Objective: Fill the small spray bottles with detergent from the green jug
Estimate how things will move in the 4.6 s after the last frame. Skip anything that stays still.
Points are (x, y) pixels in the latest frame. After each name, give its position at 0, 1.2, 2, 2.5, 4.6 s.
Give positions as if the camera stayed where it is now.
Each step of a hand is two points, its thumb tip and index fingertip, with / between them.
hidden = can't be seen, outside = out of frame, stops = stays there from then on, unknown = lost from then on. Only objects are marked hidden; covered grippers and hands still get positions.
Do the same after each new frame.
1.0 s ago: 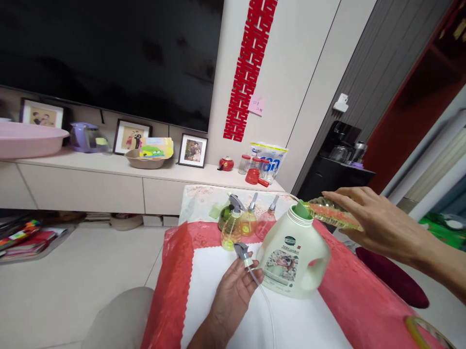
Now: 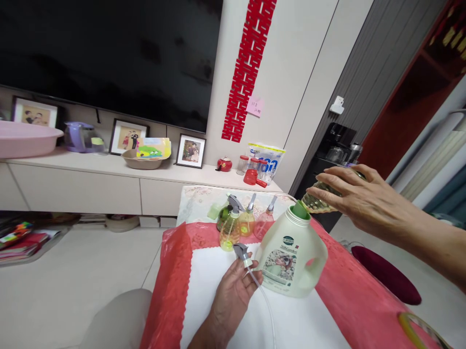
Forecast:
yellow translucent spray bottle: (325, 196) (315, 347) (285, 314) (275, 311) (263, 300)
grey spray head with tube: (242, 254) (224, 247) (247, 255) (247, 259) (241, 250)
left hand: (247, 263)/(247, 258) (228, 249)/(230, 246) (252, 267)/(255, 256) (252, 270)/(257, 259) (246, 260)/(247, 252)
right hand: (337, 194)/(311, 191) outside/(312, 309) (283, 332)/(290, 285) (274, 325)/(283, 282) (337, 293)/(335, 276)

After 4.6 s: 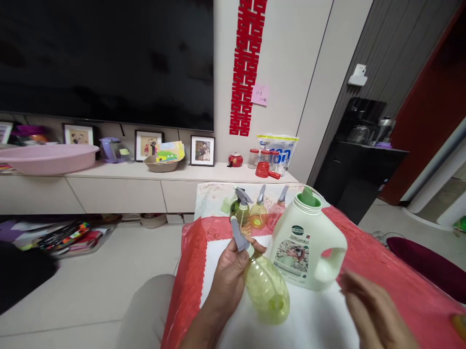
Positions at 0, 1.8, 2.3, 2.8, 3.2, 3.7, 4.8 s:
yellow translucent spray bottle: (267, 288) (265, 222) (267, 232) stops
grey spray head with tube: (240, 238) (269, 204) stops
green detergent jug: (306, 244) hidden (317, 258) (319, 264) stops
left hand: (248, 249)/(251, 241) (276, 222)/(268, 207) (264, 253)/(258, 233) (249, 284)/(251, 280) (240, 287)/(250, 299) (236, 289)/(239, 334) (243, 289)/(237, 327)

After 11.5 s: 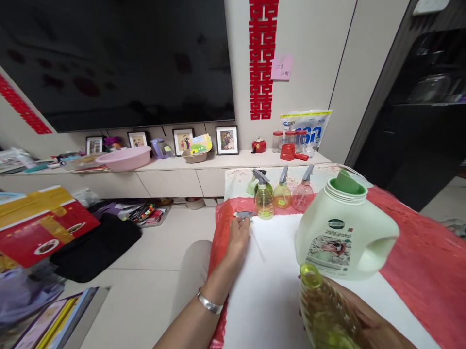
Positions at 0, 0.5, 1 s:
yellow translucent spray bottle: hidden (298, 269) (278, 229)
left hand: (251, 215)/(249, 218) (308, 289)/(301, 244) (286, 242)/(273, 214)

